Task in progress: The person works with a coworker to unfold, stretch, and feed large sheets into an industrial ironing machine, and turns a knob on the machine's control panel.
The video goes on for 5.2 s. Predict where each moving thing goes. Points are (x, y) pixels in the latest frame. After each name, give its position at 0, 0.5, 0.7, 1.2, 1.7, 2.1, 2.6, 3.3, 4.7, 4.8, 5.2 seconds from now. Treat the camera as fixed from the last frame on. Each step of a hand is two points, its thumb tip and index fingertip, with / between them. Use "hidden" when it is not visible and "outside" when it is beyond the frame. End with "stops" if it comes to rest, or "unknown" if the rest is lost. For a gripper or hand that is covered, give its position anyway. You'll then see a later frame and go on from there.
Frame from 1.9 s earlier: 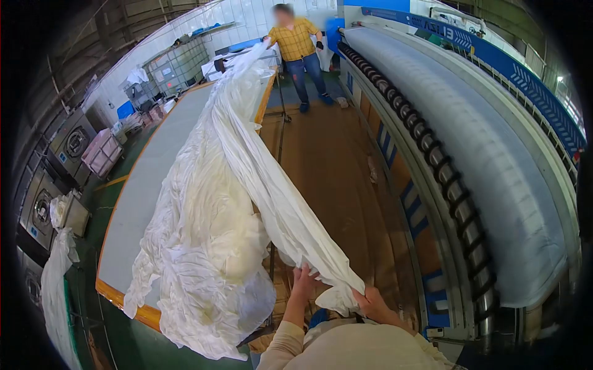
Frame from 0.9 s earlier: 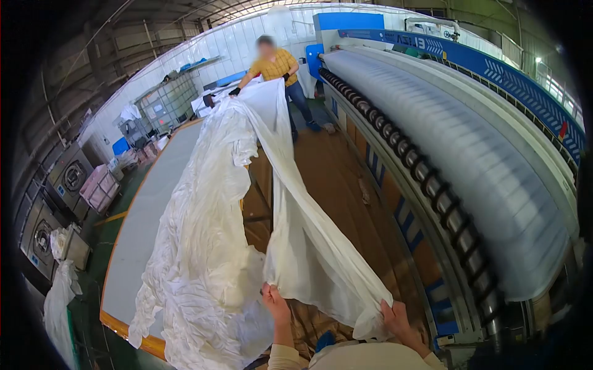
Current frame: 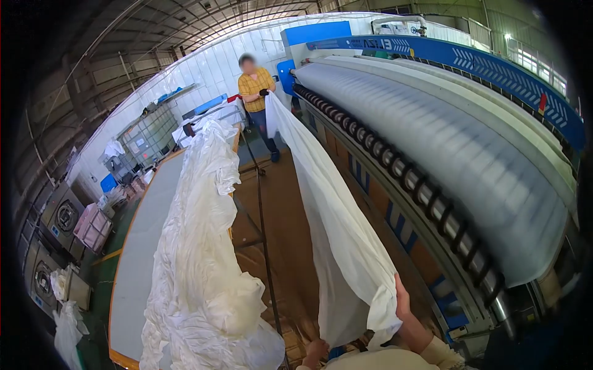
large white sheet: (329, 203) (322, 211) (320, 209) (315, 203) (315, 214) (321, 220) (320, 220) (324, 225) stops
left hand: (328, 347)/(324, 346) (325, 311)/(343, 304) (323, 306)/(339, 301) (325, 302)/(329, 303) (310, 311)/(312, 310) (349, 314)/(344, 304) (299, 317)/(299, 310) (300, 332)/(298, 330) (316, 347)/(317, 343) stops
right hand: (396, 275)/(378, 276) (372, 281)/(352, 287) (366, 281)/(350, 288) (356, 295)/(348, 306) (354, 303)/(356, 297) (356, 290)/(346, 296) (384, 286)/(367, 288) (386, 318)/(383, 322) (379, 319)/(379, 325) stops

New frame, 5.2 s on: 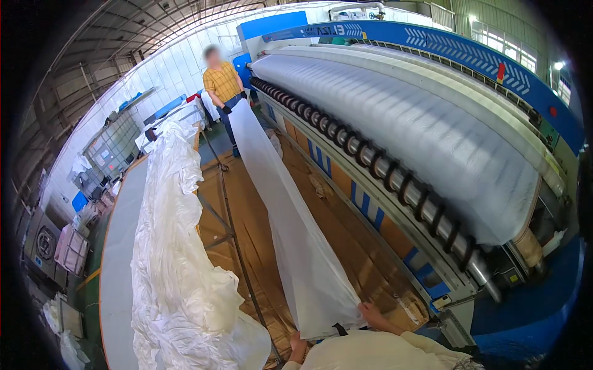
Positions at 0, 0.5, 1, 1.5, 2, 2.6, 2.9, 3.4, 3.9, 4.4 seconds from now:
large white sheet: (290, 217) (291, 216) (291, 216) (292, 217) (329, 214) (351, 175) (358, 169) (377, 110) stops
left hand: (303, 337)/(304, 333) (304, 335)/(304, 334) (306, 334)/(305, 332) (309, 336)/(307, 333) (335, 328)/(334, 322) (277, 328)/(275, 328) (220, 340)/(210, 336) (338, 259)/(338, 252) (354, 251)/(355, 251) (358, 259)/(359, 257)
right hand: (360, 303)/(361, 309) (356, 311)/(360, 313) (360, 307)/(363, 312) (368, 303)/(371, 309) (445, 264)/(446, 272) (507, 168)/(510, 172) (497, 157)/(500, 149) (501, 251)/(503, 253) unknown

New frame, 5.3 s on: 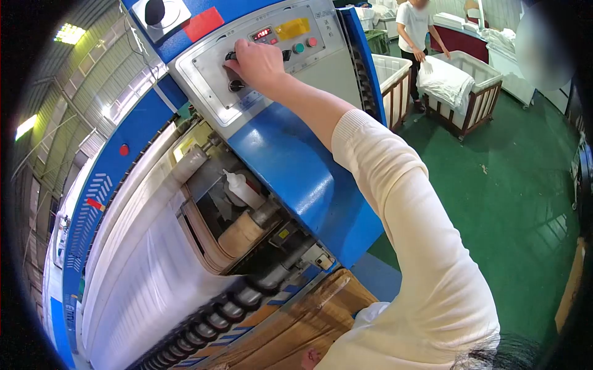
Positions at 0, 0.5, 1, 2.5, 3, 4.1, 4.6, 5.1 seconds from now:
black control knob: (233, 58) (230, 57) (233, 54) hidden (224, 94) stops
left hand: (313, 352)/(312, 350) (311, 350)/(311, 349) (314, 349)/(315, 349) outside outside outside unknown
right hand: (228, 63)/(244, 52) (223, 64)/(242, 53) (226, 64)/(242, 48) (264, 349)/(267, 349) outside outside outside outside

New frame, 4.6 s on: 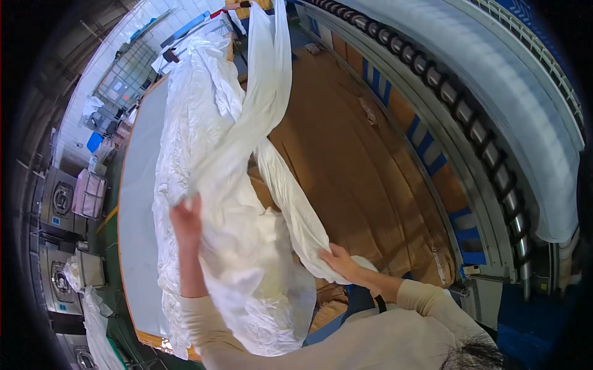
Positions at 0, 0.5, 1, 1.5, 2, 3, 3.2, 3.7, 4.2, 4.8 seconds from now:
large white sheet: (259, 143) (368, 127) (346, 127) (307, 165) (300, 182) (311, 205) (310, 194) (469, 173) (574, 211) (422, 159)
left hand: (186, 189)/(177, 192) (331, 127)/(328, 131) (333, 230)/(327, 237) (204, 262)/(211, 250) (200, 265)/(208, 255) (230, 329)/(235, 294) (217, 320)/(221, 290) (333, 268)/(327, 257) (350, 295)/(367, 278) (295, 292)/(282, 280)
right hand: (313, 245)/(312, 242) (248, 323)/(236, 314) (385, 269)/(388, 272) (324, 283)/(327, 249) (334, 262)/(327, 267) (330, 251)/(321, 251) (336, 265)/(324, 267) (525, 207)/(528, 219) (578, 205)/(580, 196) (558, 206)/(563, 188)

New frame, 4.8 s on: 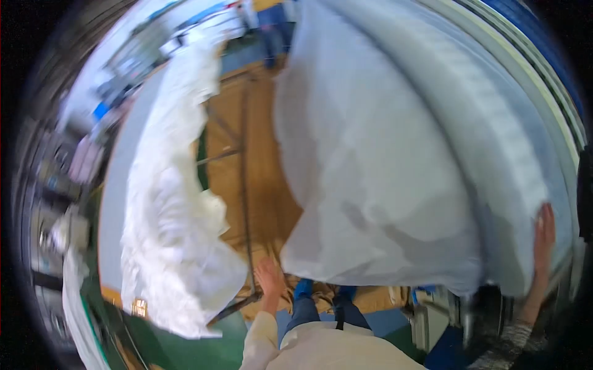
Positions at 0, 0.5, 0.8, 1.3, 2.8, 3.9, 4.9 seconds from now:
large white sheet: (408, 157) (508, 106) stops
large white sheet: hidden (177, 165) (193, 166) (289, 127) (338, 130) (334, 146) (307, 157)
left hand: (283, 272)/(273, 258) (188, 253)/(177, 252) (206, 254)/(206, 260) (323, 223)/(322, 223) (359, 222)/(359, 231) (339, 227)/(337, 214) (231, 261)/(230, 259)
right hand: (537, 219)/(543, 203) (406, 223)/(401, 219) (290, 276)/(284, 266) (362, 225)/(360, 209) (350, 271)/(361, 222) (344, 285)/(317, 257) (348, 253)/(345, 255)

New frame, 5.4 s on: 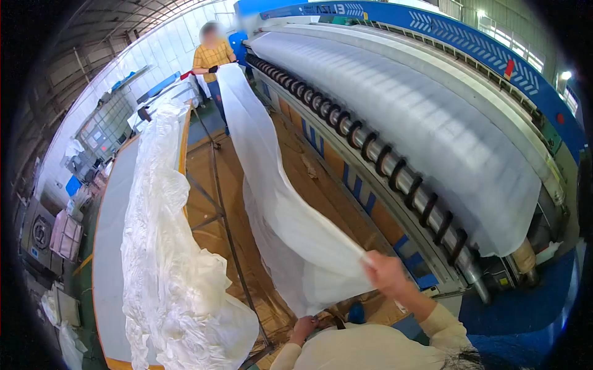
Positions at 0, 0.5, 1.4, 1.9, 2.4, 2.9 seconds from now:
large white sheet: (278, 203) (332, 217) (343, 159) (374, 98) stops
large white sheet: hidden hidden hidden (167, 230) (203, 206) (243, 194)
left hand: (316, 322)/(314, 322) (320, 315)/(317, 316) (256, 310)/(255, 308) (184, 328)/(174, 329) (289, 264)/(286, 252) (258, 285)/(227, 279)
right hand: (367, 264)/(371, 265) (497, 244)/(497, 245) (516, 160)/(523, 158) (382, 246)/(381, 246) (291, 287)/(285, 273) (403, 237)/(398, 229)

